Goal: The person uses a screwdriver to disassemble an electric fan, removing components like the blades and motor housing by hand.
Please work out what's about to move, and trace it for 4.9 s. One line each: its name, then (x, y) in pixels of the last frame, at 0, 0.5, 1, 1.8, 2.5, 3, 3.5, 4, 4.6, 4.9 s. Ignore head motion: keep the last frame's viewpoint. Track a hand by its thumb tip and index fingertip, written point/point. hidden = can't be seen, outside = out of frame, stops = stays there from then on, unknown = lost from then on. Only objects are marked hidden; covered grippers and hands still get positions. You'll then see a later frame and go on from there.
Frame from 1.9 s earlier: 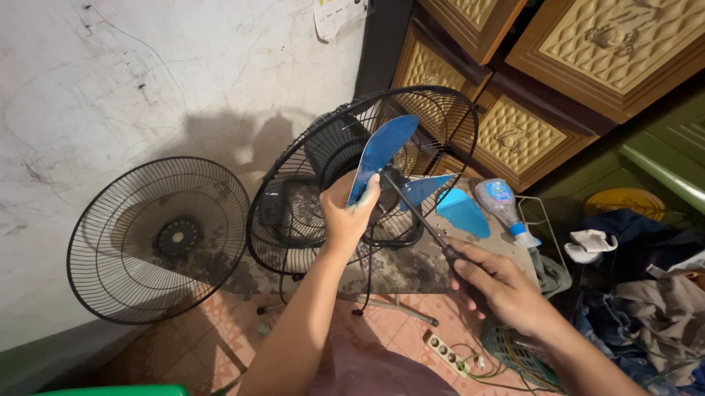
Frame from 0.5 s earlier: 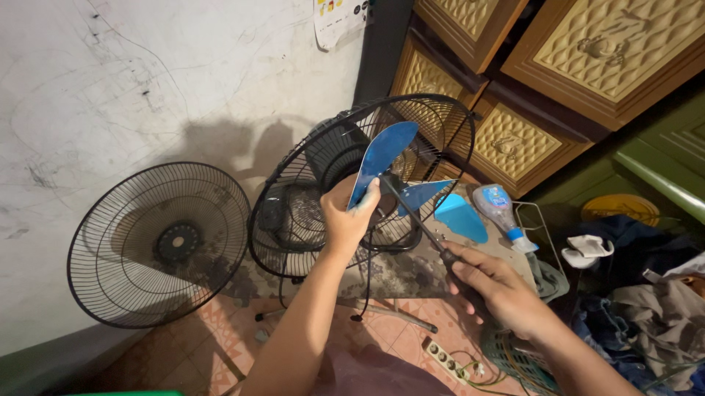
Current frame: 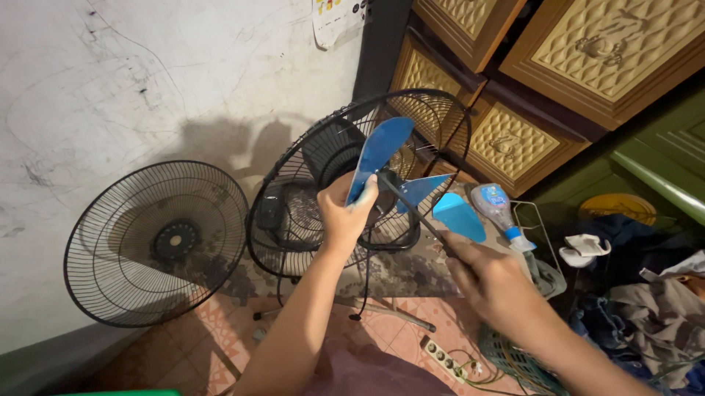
long black-handled screwdriver: (441, 240) (443, 239) (446, 223) (449, 231) (444, 238) (430, 231) (440, 240) (461, 254) (455, 237) (448, 241)
blue fan blade: (379, 153) (380, 153) (377, 150) (371, 152) (372, 152) (362, 142) (362, 144) (367, 144) stops
left hand: (370, 176)/(371, 170) (372, 177)/(372, 171) (369, 175)/(371, 170) (383, 179)/(372, 172) (378, 181)/(373, 173) (353, 174)/(359, 191) (356, 176)/(358, 183) (360, 178)/(362, 184) (359, 176)/(363, 183) (365, 176)/(363, 172)
right hand: (452, 268)/(447, 236) (452, 252)/(449, 231) (457, 250)/(452, 221) (443, 249)/(454, 235) (445, 252)/(433, 235) (443, 257)/(435, 220) (441, 238)/(421, 242) (478, 288)/(462, 284) (476, 266)/(465, 249) (466, 269)/(467, 241)

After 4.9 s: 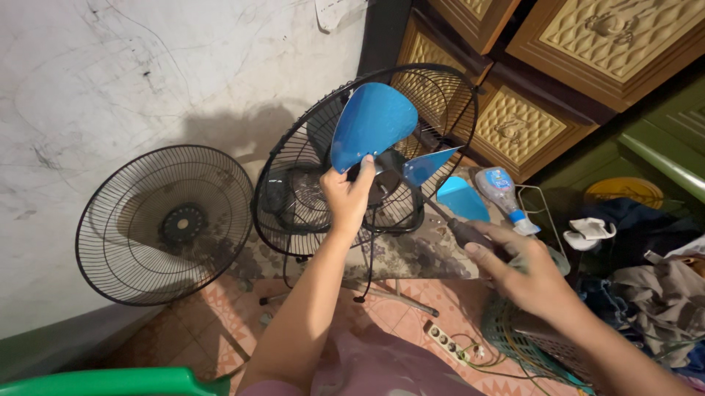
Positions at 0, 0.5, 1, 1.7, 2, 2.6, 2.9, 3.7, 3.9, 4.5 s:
blue fan blade: (372, 122) (376, 125) (378, 125) (378, 125) (379, 126) (386, 127) (388, 127) (387, 129) (387, 130) (380, 126)
right hand: (469, 250)/(471, 223) (469, 249)/(463, 231) (466, 247)/(459, 229) (472, 242)/(458, 232) (480, 239)/(459, 235) (481, 234)/(466, 241) (474, 241)/(462, 242) (470, 244)/(488, 228) (466, 242)/(489, 230) (471, 236)/(479, 222)

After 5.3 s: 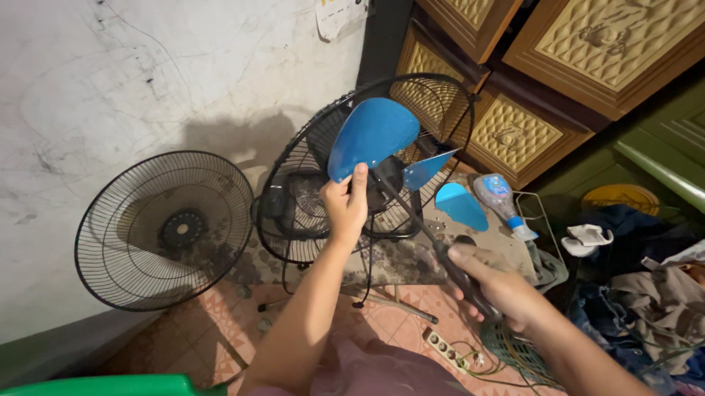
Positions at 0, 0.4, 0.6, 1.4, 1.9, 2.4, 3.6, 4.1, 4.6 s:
long black-handled screwdriver: (436, 244) (454, 199) (434, 227) (428, 240) (439, 231) (448, 223) (430, 225) (390, 146) (398, 146)
left hand: (361, 165)/(362, 175) (359, 166)/(359, 158) (360, 165)/(362, 165) (360, 165)/(363, 164) (364, 162)/(362, 155) (363, 163)/(363, 168) (360, 160)/(361, 167) (360, 162)/(362, 164) (364, 162)/(362, 155)
right hand: (455, 249)/(445, 269) (434, 236)/(441, 231) (454, 247)/(434, 248) (447, 251)/(440, 262) (448, 253)/(449, 225) (461, 242)/(475, 231) (419, 240)/(431, 226) (369, 165)/(383, 156) (375, 161)/(386, 159)

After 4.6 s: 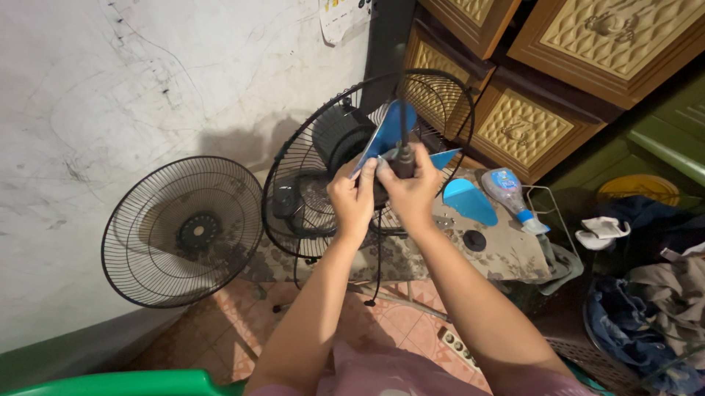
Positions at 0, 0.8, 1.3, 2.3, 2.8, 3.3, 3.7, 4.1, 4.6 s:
long black-handled screwdriver: (404, 143) (512, 214) (462, 210) (528, 220) (503, 226) (501, 229) (501, 230) (526, 241) (453, 268)
blue fan blade: (386, 132) (499, 202) (462, 237) (472, 204) stops
blue fan blade: (443, 158) (443, 158) (443, 158) (443, 158) (443, 158) (443, 158) (443, 158) (443, 158) (419, 217)
black electric fan with rear grille: (348, 141) (348, 141) (348, 141) (348, 141) (348, 141) (348, 141) (348, 141) (348, 141) (361, 160)
left hand: (371, 160)/(369, 153) (469, 221)/(464, 219) (456, 244)/(447, 251) (461, 215)/(452, 213) (458, 232)/(459, 230) (453, 229)/(456, 216) (464, 220)/(464, 212) (445, 220)/(439, 219) (385, 212)/(365, 213)
right hand: (382, 159)/(393, 157) (492, 233)/(498, 229) (465, 232)/(474, 220) (516, 240)/(526, 241) (494, 250)/(502, 246) (494, 253)/(501, 249) (494, 246)/(500, 248) (528, 258)/(519, 256) (470, 285)/(455, 279)

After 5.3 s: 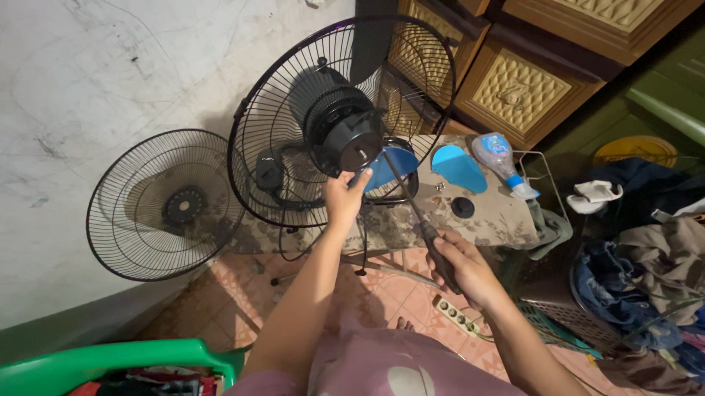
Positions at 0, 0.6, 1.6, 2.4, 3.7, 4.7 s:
blue fan blade: (389, 167) (370, 177) (367, 186) (368, 183) (369, 181) (391, 166)
left hand: (369, 170)/(364, 167) (354, 174)/(345, 171) (362, 176)/(344, 178) (363, 173)/(347, 173) (365, 172)/(352, 168) (384, 164)/(390, 163)
right hand: (439, 240)/(430, 245) (428, 243)/(423, 252) (424, 243)/(423, 260) (428, 238)/(444, 234) (424, 240)/(436, 223) (429, 235)/(434, 212)

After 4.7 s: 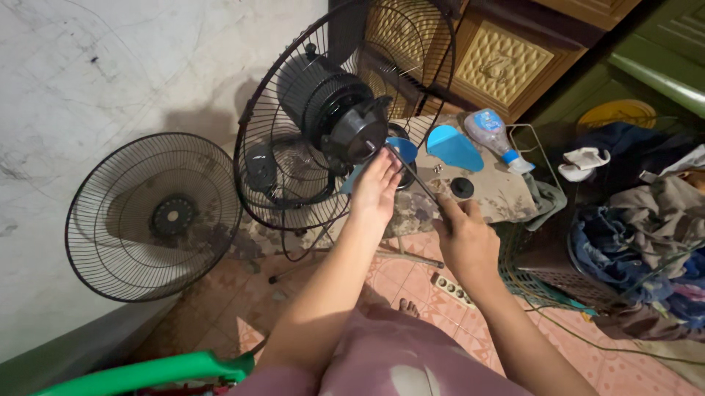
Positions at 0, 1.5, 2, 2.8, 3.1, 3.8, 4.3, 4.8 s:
long black-handled screwdriver: (434, 198) (427, 110) (425, 109) (497, 183) (497, 181) (416, 224) (407, 222) (405, 221)
blue fan blade: (394, 155) (399, 133) (404, 143) (404, 143) (404, 143) (378, 162) stops
left hand: (383, 153)/(388, 151) (386, 132)/(391, 129) (385, 138)/(393, 142) (432, 173)/(432, 174) (439, 173)/(435, 171) (363, 162)/(339, 165) (361, 162)/(353, 157) (360, 161)/(343, 177)
right hand: (436, 220)/(439, 197) (416, 128)/(428, 120) (416, 130)/(427, 124) (491, 200)/(494, 202) (494, 192)/(491, 195) (429, 232)/(411, 232) (415, 227)/(399, 224) (415, 227)/(397, 224)

